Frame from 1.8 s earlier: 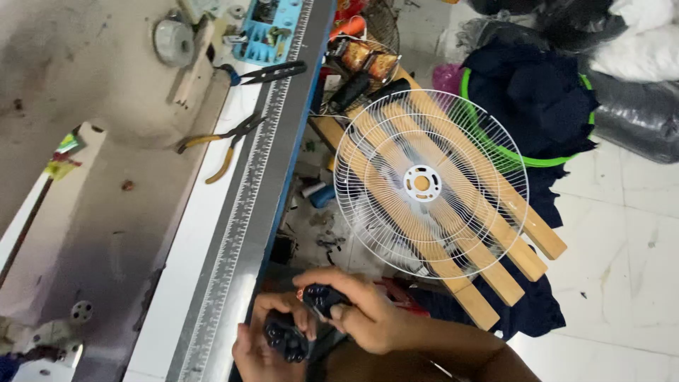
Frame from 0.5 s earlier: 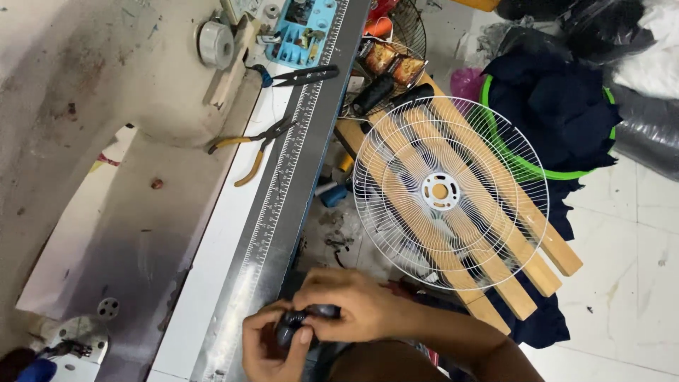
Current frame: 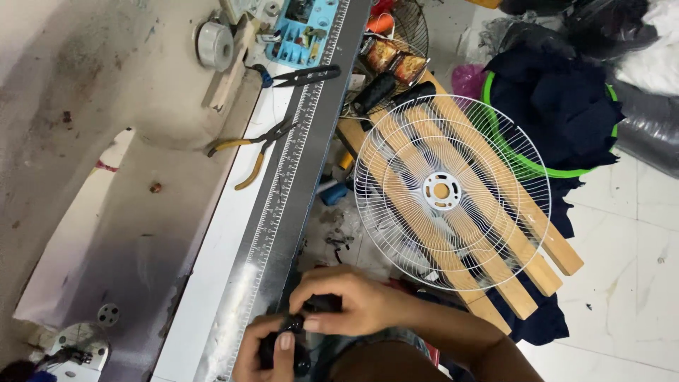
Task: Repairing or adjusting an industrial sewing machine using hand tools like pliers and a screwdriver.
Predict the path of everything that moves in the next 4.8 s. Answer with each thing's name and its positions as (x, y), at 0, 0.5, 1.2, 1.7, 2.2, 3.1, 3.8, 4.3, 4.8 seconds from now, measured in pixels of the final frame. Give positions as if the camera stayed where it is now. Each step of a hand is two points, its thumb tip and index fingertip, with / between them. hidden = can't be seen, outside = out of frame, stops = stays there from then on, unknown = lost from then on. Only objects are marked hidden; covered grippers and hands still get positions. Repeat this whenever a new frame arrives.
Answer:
black earbud case with open sockets: (284, 350) (289, 347) (274, 351) stops
dark oval earbud case with lid: (320, 305) (313, 314) (308, 322) stops
left hand: (287, 332)/(291, 324) (306, 325)/(292, 318) (293, 324)/(287, 320) (289, 330)/(285, 325) (290, 332)/(285, 328) stops
right hand: (303, 323)/(292, 311) (318, 311)/(292, 296) (303, 304)/(284, 301) (307, 302)/(285, 303) (304, 309)/(283, 307) (306, 310)/(284, 307) stops

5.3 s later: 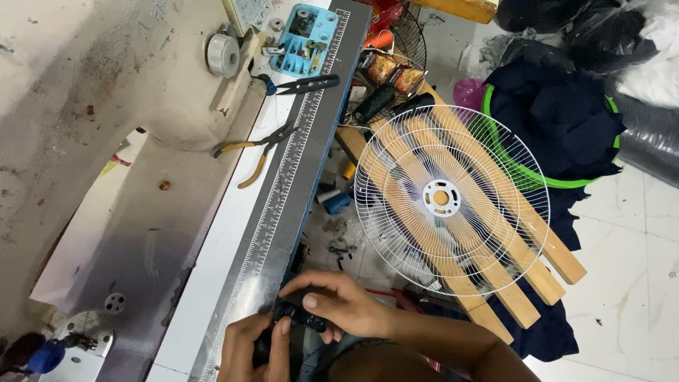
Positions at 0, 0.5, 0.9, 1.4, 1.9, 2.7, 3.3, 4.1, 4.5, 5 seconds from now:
black earbud case with open sockets: (265, 344) (264, 343) (263, 345) (267, 344) (261, 350) (273, 357) (270, 359) (273, 357) (270, 361) (267, 365)
left hand: (285, 321)/(280, 318) (285, 320)/(279, 315) (283, 322)/(277, 316) (290, 322)/(281, 317) (283, 327)/(276, 323) (293, 333)/(294, 329) (291, 334)/(291, 335) (293, 333)/(294, 337) (291, 335)/(293, 336) (289, 343)/(290, 341)
right hand: (302, 297)/(282, 295) (300, 299)/(281, 297) (300, 299)/(280, 298) (298, 303)/(279, 300) (297, 303)/(278, 300) (298, 316)/(281, 298) (298, 319)/(281, 298) (302, 315)/(284, 296) (301, 315)/(285, 298) (301, 309)/(283, 297)

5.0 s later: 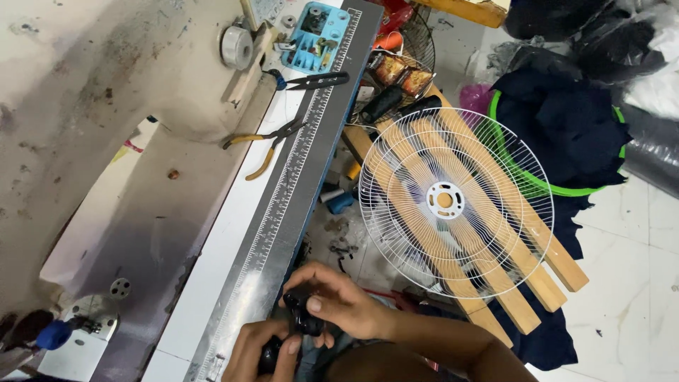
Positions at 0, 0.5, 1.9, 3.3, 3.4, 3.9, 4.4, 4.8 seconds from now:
left hand: (293, 334)/(294, 332) (306, 336)/(294, 308) (309, 340)/(300, 319) (303, 335)/(296, 311) stops

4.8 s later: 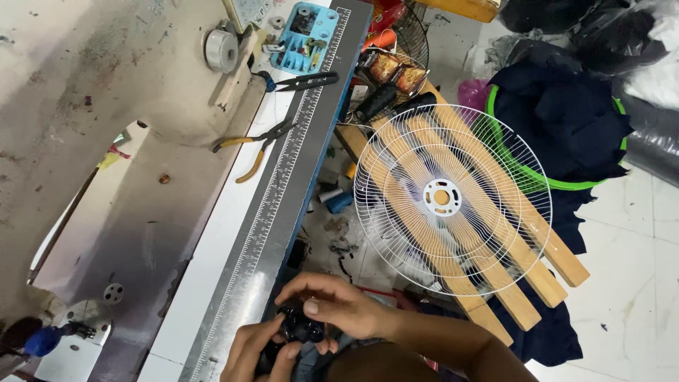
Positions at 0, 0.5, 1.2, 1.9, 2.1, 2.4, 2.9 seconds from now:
black earbud case with open sockets: (268, 357) (270, 355) (269, 353) (269, 351) (268, 351) (266, 352) (276, 343)
dark oval earbud case with lid: (301, 322) (302, 322) (300, 321) (299, 320) (299, 319) (299, 319) (321, 300)
left hand: (294, 340)/(285, 314) (295, 337)/(287, 312) (294, 334)/(285, 312) (293, 333)/(283, 310) (293, 335)/(284, 311) (292, 336)/(281, 311) (280, 340)/(276, 338)
right hand: (303, 304)/(279, 302) (302, 304)/(278, 302) (303, 303)/(277, 302) (301, 303)/(277, 300) (302, 302)/(278, 300) (301, 302)/(277, 299) (308, 315)/(292, 289)

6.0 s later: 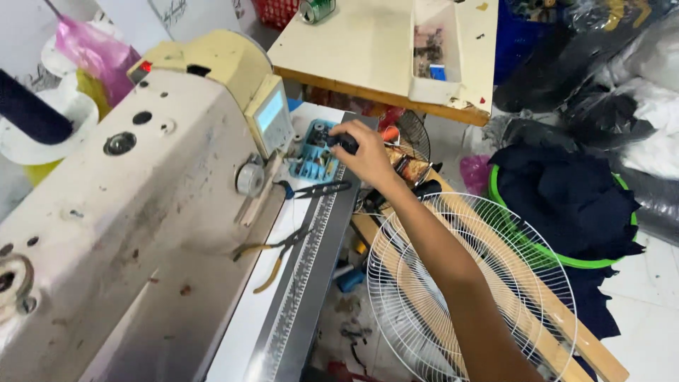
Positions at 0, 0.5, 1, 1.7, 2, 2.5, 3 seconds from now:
dark oval earbud case with lid: (344, 141) (412, 164) (379, 191) (247, 339) (247, 345) (247, 345) (273, 320)
right hand: (333, 148)/(330, 134) (395, 164)/(397, 164) (381, 176)/(377, 171) (270, 345)/(256, 320) outside outside (294, 299)/(282, 292)

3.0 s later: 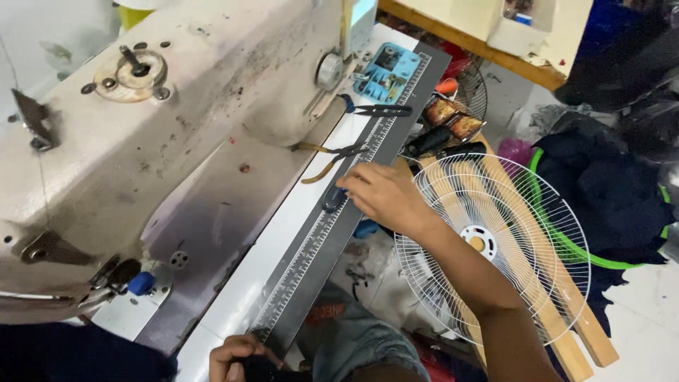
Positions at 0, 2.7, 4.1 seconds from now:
black earbud case with open sockets: (258, 368) (290, 341) outside
yellow-handled pliers: (333, 158) (333, 158) (321, 167)
left hand: (239, 362)/(249, 352) (258, 339)/(277, 339) (199, 376)/(245, 345)
right hand: (350, 192)/(341, 182) (327, 365)/(305, 340) (314, 168)/(317, 151)

